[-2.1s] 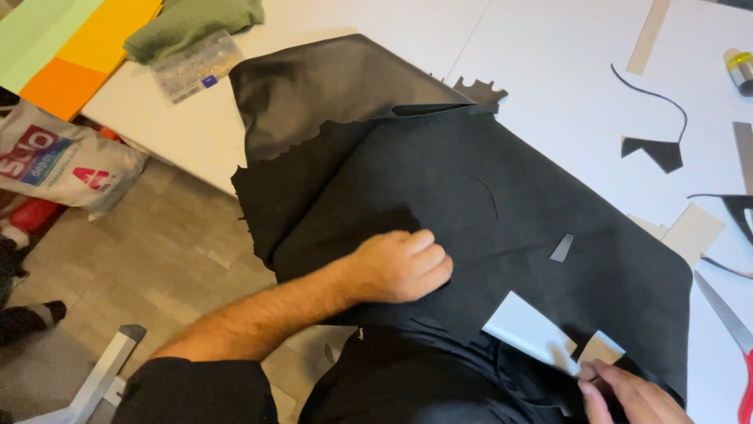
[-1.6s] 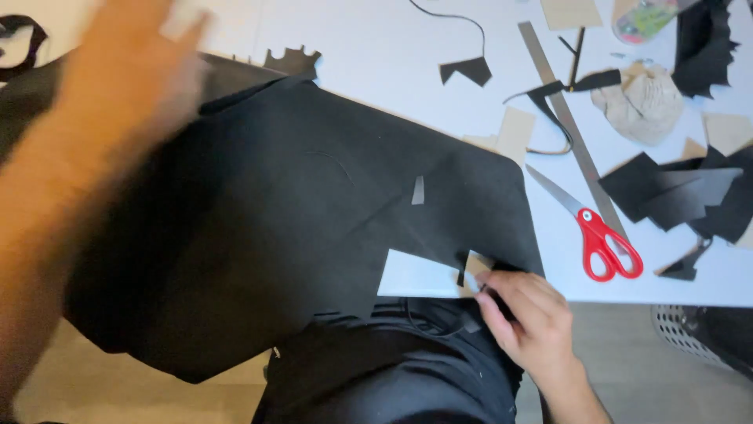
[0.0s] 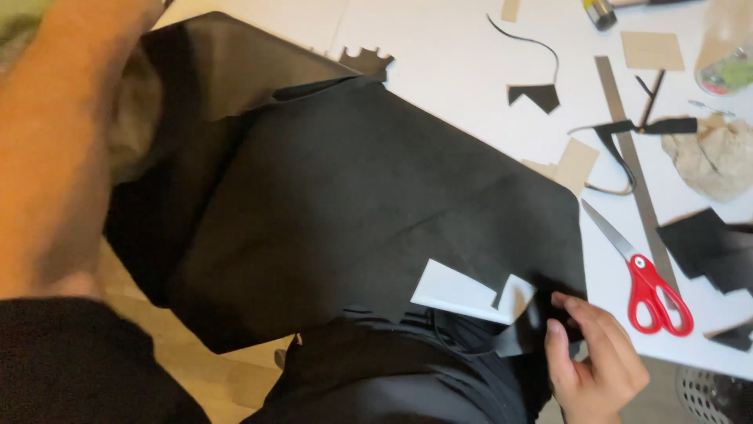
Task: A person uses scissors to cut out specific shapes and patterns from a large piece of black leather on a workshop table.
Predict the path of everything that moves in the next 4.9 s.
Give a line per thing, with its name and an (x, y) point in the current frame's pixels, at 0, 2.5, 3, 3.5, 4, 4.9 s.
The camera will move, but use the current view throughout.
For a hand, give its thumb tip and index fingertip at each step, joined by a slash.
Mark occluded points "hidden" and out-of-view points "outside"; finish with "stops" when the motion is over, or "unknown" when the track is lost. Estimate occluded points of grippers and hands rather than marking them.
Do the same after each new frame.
large black leather sheet: (347, 194) (317, 156) (592, 93) stops
small black leather piece with tab: outside outside outside outside (639, 296) (545, 240)
small black leather rectangle: (694, 241) (694, 241) (694, 241) (694, 241) (694, 241) (718, 178)
left hand: (270, 43)/(254, 12) (370, 23)/outside (625, 216)/(655, 213) (739, 243)/outside (616, 283)/(612, 296) (548, 204)/(565, 210)
right hand: (555, 314)/(565, 309) (620, 309)/(645, 291) outside outside (644, 302)/(655, 305) (689, 219)/(679, 216)

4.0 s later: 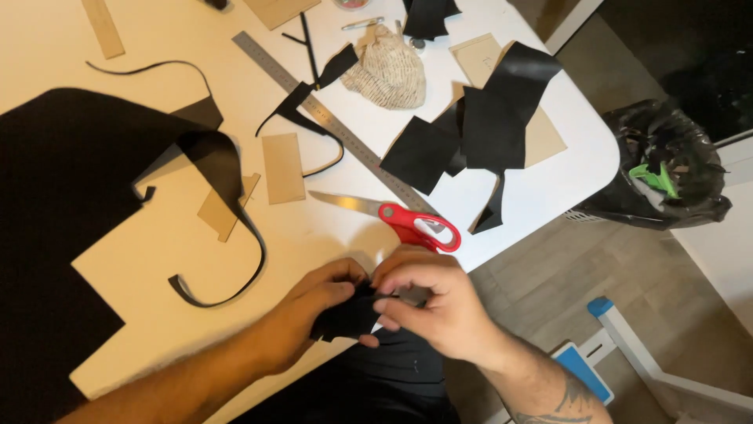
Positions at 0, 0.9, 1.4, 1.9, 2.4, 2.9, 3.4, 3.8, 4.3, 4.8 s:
small black leather piece with tab: (351, 313) (263, 303) hidden hidden hidden hidden hidden hidden hidden hidden
small black leather rectangle: (418, 153) (324, 161) (265, 299) (267, 293) (264, 295) hidden hidden hidden hidden hidden
small black leather rectangle: (492, 132) (492, 132) (492, 132) (492, 111) (481, 84) (266, 294) (274, 294) (277, 297) (275, 303) hidden
long black leather rectangle: hidden hidden (415, 155) (415, 155) (415, 155) (415, 155) (415, 155) (429, 145) outside (277, 296)
left hand: (354, 288)/(365, 296) (232, 273)/(284, 238) (201, 273)/(283, 250) (218, 265)/(293, 242) (218, 269)/(291, 247) (199, 284)/(279, 252) (281, 290)/(300, 271) (291, 322)/(299, 264) (250, 294)/(304, 262) (291, 304)/(300, 266)
right hand: (371, 301)/(382, 297) (342, 205)/(332, 208) (423, 179)/(437, 163) (507, 117)/(508, 79) (504, 78)/(507, 78) (292, 265)/(300, 264) (396, 208)/(392, 188) (490, 143)/(478, 118) (408, 340)/(384, 312) (360, 194)/(356, 158)

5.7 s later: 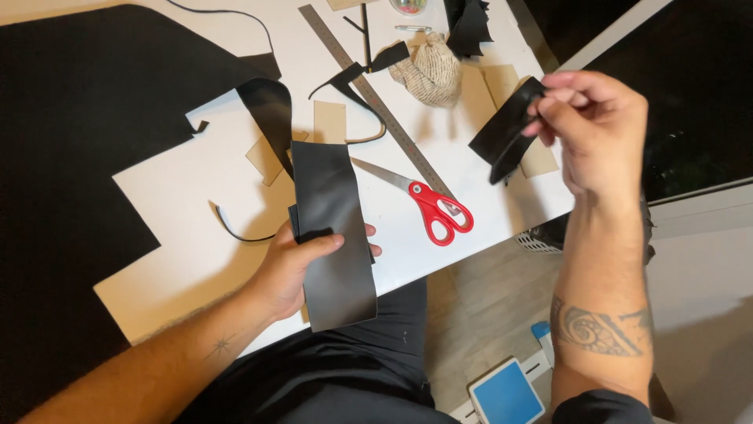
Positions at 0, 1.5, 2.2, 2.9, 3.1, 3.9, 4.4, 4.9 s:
long black leather panel: (500, 130) (310, 225) (326, 232) (323, 234) (326, 232) (330, 219) (348, 230) (343, 238)
black leather scrap with thin tail: (513, 147) (392, 110) (379, 106) (258, 3) (235, 35) (158, 144) stops
angular black leather offcut strip: (347, 81) (347, 81) (345, 82) (287, 45) (99, 43) (110, 117) stops
left hand: (343, 241)/(357, 218) (298, 209)/(346, 207) (337, 232)/(346, 206) (331, 234)/(347, 215) (333, 235)/(350, 217) (356, 229)/(352, 202) (326, 218)/(335, 204) (326, 214)/(342, 198)
right hand: (538, 101)/(544, 81) (349, 294)/(342, 277) (367, 125)/(381, 80) (248, 11)/outside (215, 26)/outside (377, 169)/(372, 149) (377, 190)/(382, 184) (367, 193)/(378, 183)

